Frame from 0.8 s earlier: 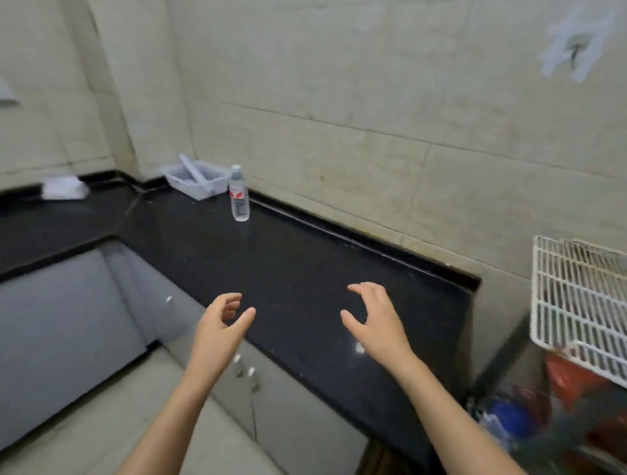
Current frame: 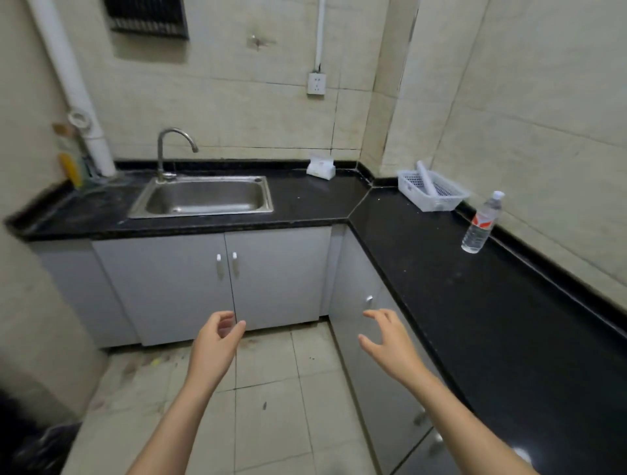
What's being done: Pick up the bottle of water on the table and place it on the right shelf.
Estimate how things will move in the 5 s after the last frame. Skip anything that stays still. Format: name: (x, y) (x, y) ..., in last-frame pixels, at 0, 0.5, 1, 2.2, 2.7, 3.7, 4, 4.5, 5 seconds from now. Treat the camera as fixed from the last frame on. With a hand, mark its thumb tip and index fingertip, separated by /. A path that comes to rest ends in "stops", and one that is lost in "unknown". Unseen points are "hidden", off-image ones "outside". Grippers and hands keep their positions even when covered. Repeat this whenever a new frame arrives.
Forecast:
clear water bottle with white cap and red label: (482, 224) (482, 224) (482, 224) (484, 225) (447, 243) outside hidden hidden hidden
left hand: (241, 320)/(235, 313) (279, 261)/(272, 258) (294, 226)/(291, 226) (382, 202)/(383, 200) (411, 226)/(416, 228) (458, 465)/outside outside unknown
right hand: (358, 333)/(362, 310) (367, 263)/(371, 250) (372, 246)/(379, 240) (475, 210)/(500, 213) (442, 225)/(468, 227) (525, 428)/(610, 470) unknown

